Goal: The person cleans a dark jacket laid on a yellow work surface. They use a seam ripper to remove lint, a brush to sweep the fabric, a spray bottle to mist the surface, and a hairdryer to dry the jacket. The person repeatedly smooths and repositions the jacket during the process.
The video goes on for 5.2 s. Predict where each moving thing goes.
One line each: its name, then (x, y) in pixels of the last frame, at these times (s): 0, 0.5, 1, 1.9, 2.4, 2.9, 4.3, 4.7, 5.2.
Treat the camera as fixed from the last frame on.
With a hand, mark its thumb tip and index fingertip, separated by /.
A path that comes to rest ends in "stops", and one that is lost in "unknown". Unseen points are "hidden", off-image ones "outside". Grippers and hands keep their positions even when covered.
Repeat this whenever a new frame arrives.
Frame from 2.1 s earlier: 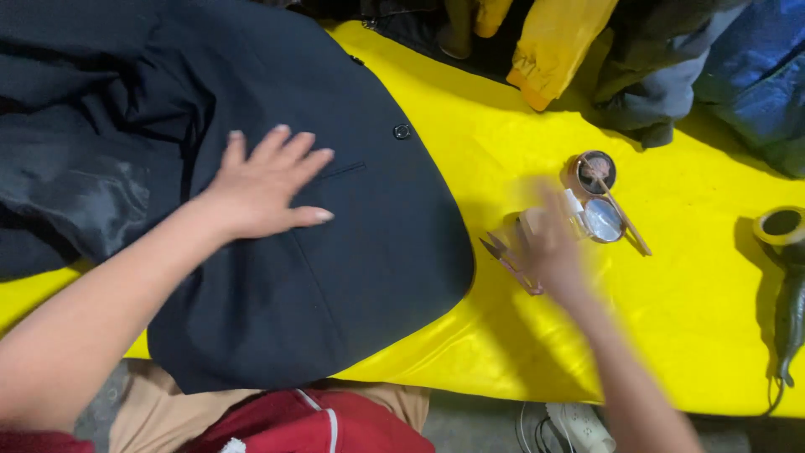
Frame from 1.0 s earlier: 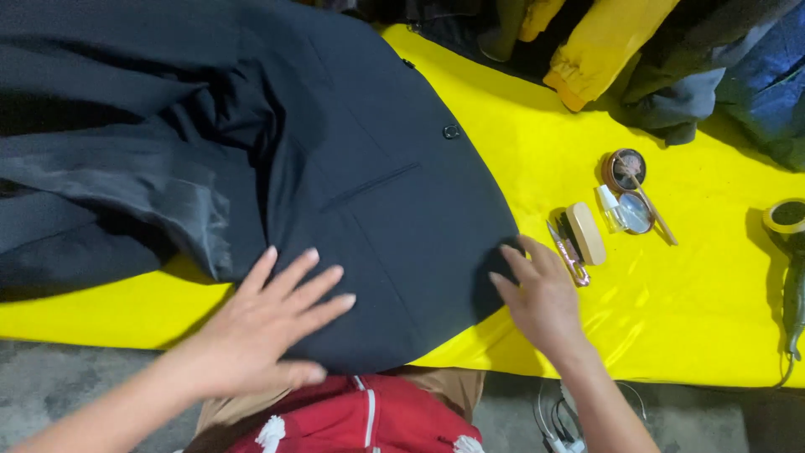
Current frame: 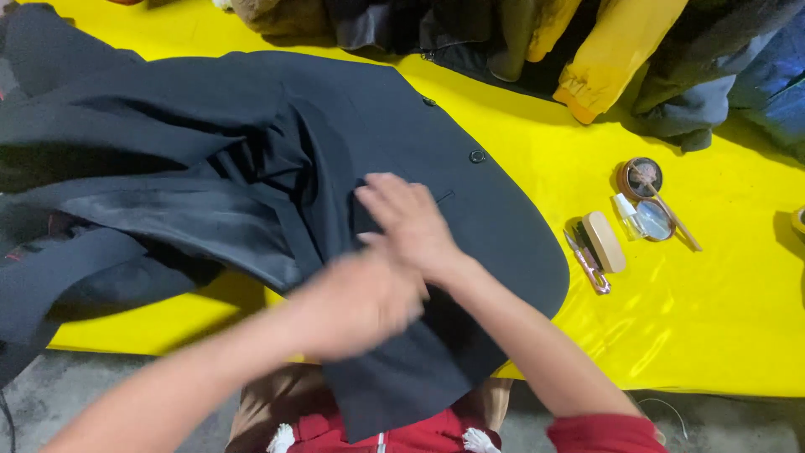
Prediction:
dark suit jacket: (289, 195) (291, 199) (291, 193) (293, 218) (312, 208) (296, 207) (304, 190) stops
left hand: (392, 299)/(403, 279) (326, 233)/(302, 172) (318, 223)/(317, 199) (394, 125)/(390, 124) (402, 133)/(374, 128) (367, 102)/(368, 109) (432, 140)/(442, 113) (435, 211)/(435, 141) (447, 201)/(431, 123)
right hand: (373, 236)/(366, 193) (378, 181)/(390, 146) (467, 185)/(481, 149) (417, 262)/(423, 209) (390, 266)/(390, 215) (389, 268)/(386, 217) (390, 270)/(407, 208) (438, 227)/(454, 192) (591, 270)/(579, 257)

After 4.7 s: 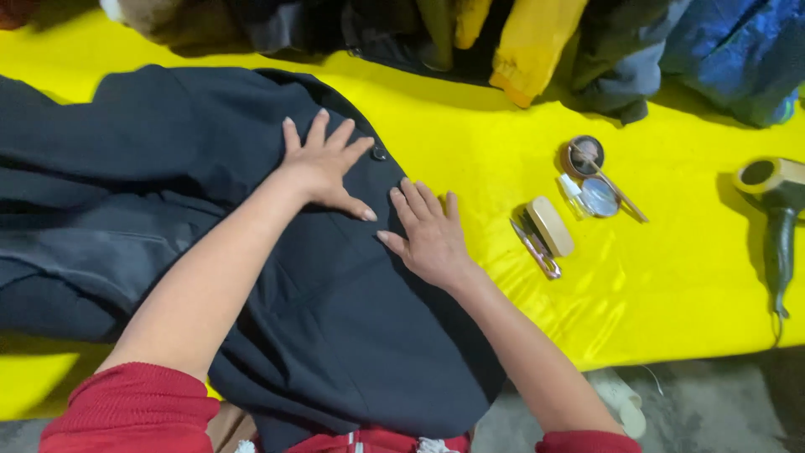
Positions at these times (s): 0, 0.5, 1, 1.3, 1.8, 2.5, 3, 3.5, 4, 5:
dark suit jacket: (226, 220) (226, 220) (226, 220) (226, 220) (226, 220) (226, 220) (226, 220) (226, 220) (226, 220) (204, 235)
thin long-handled brush: (611, 186) (611, 186) (596, 167) (574, 150) (435, 209) (390, 201) (401, 195) (449, 217) (511, 342) (380, 121)
left hand: (375, 218)/(367, 143) (386, 206)/(360, 125) (383, 207)/(356, 125) (383, 211)/(358, 129) (380, 217)/(361, 133) (343, 183)/(343, 101) (345, 174)/(359, 124) (377, 214)/(372, 137) (379, 218)/(375, 137) (326, 104)/(340, 93)
right hand: (379, 236)/(393, 196) (536, 262)/(525, 248) (594, 172)/(593, 151) (561, 156)/(553, 132) (429, 206)/(412, 197) (396, 198)/(381, 199) (399, 205)/(382, 200) (446, 234)/(425, 237) (505, 346)/(487, 351) (373, 132)/(357, 120)

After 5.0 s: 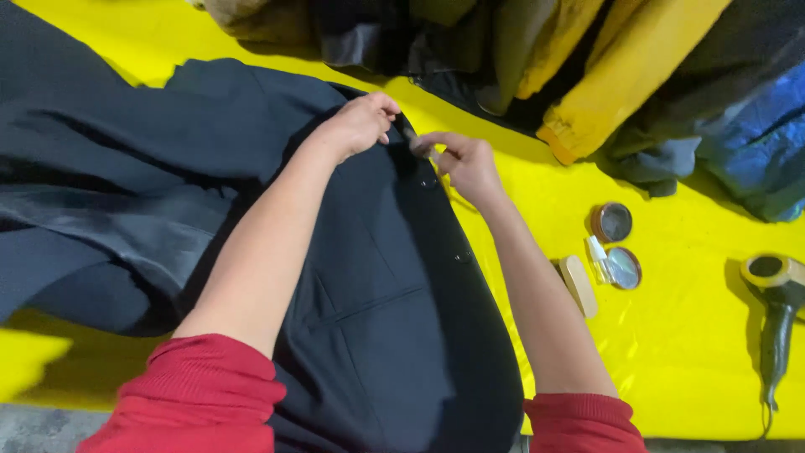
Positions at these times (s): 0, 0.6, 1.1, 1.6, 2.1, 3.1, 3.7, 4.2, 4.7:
dark suit jacket: (252, 233) (243, 226) (246, 232) (248, 225) (243, 229) (280, 220) stops
wooden block brush with black bristles: (579, 286) (579, 286) (579, 286) (579, 286) (579, 286) (579, 286) (579, 286) (514, 233) (515, 214)
thin long-handled brush: (438, 152) (404, 156) (365, 197) (443, 274) (438, 236) (653, 234) (651, 252) (645, 280) (645, 280)
left hand: (385, 124)/(398, 115) (394, 69)/(402, 115) (384, 56)/(404, 113) (395, 128)/(404, 121) (382, 132)/(404, 123) (401, 196)/(407, 159) (428, 292)/(436, 246) (428, 262)/(412, 183) (425, 264)/(416, 186)
right hand: (428, 160)/(415, 146) (405, 166)/(392, 159) (365, 208)/(349, 200) (435, 273)/(420, 264) (429, 233)/(417, 224) (622, 225)/(621, 201) (590, 260)/(597, 240) (498, 247)/(499, 209) (509, 230)/(508, 198)

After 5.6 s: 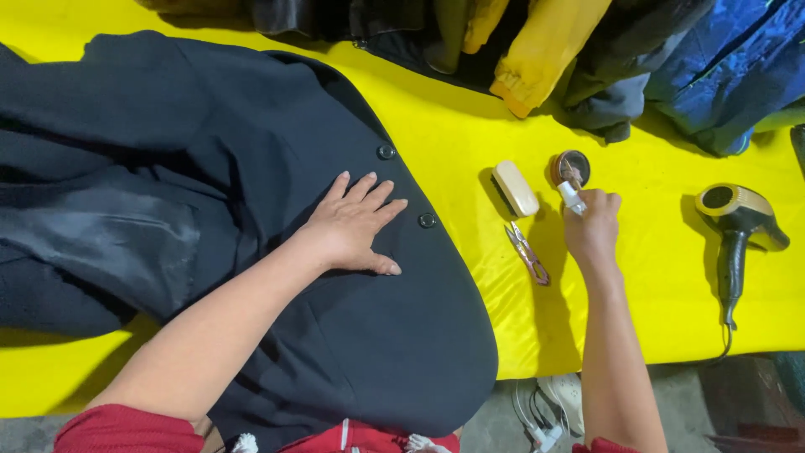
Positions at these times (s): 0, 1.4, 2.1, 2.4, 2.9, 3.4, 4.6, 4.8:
wooden block brush with black bristles: (513, 189) (513, 189) (513, 189) (513, 189) (511, 186) (369, 117) (444, 249) (463, 328)
small clear spray bottle: (572, 199) (355, 109) (498, 310) (567, 209) (561, 212) stops
left hand: (399, 269)/(401, 202) (363, 237)/(348, 157) (401, 306)/(415, 231) (407, 355)/(436, 279) (363, 216)/(351, 148) (343, 212)/(306, 95) (386, 281)/(392, 200) (386, 283)/(392, 199)
right hand: (573, 210)/(580, 196) (359, 124)/(342, 88) (490, 311)/(470, 279) (543, 219)/(559, 188) (506, 201)/(517, 177) (372, 144)/(361, 105) (456, 282)/(445, 241) (480, 346)/(460, 312)

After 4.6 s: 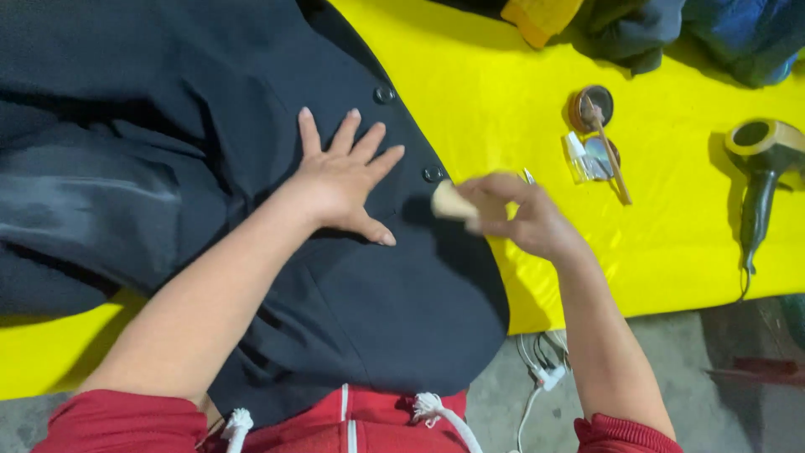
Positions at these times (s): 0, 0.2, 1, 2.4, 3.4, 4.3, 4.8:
dark suit jacket: (226, 170) (226, 170) (226, 170) (214, 182) (204, 161) (186, 174) (166, 159)
wooden block brush with black bristles: (458, 204) (480, 287) (557, 163) stops
left hand: (394, 240)/(397, 151) (395, 242)/(397, 150) (420, 308)/(443, 241) outside outside outside outside
right hand: (470, 238)/(457, 195) (497, 304)/(475, 269) (548, 183)/(566, 158) (303, 249)/(302, 179) (306, 243)/(310, 174) (306, 198)/(315, 164) (254, 19)/(279, 30)

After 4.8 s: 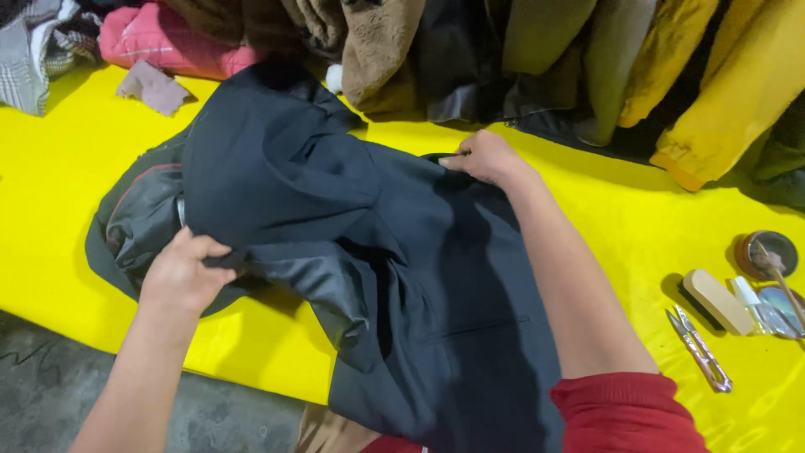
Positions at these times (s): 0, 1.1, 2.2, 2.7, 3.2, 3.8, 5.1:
dark suit jacket: (358, 239) (363, 184) (335, 222) (365, 216) (374, 218) (378, 216) (372, 239)
left hand: (226, 234)/(216, 203) (309, 249)/(283, 233) (416, 235)/(411, 168) (426, 202)/(427, 141) (437, 254)/(461, 206) (387, 311)/(382, 240) (406, 235)/(398, 189)
right hand: (444, 158)/(457, 163) (520, 184)/(526, 157) (467, 147)/(479, 148) (571, 174)/(579, 186) (575, 176)/(592, 170) (494, 217)/(506, 190) (509, 272)/(511, 237)

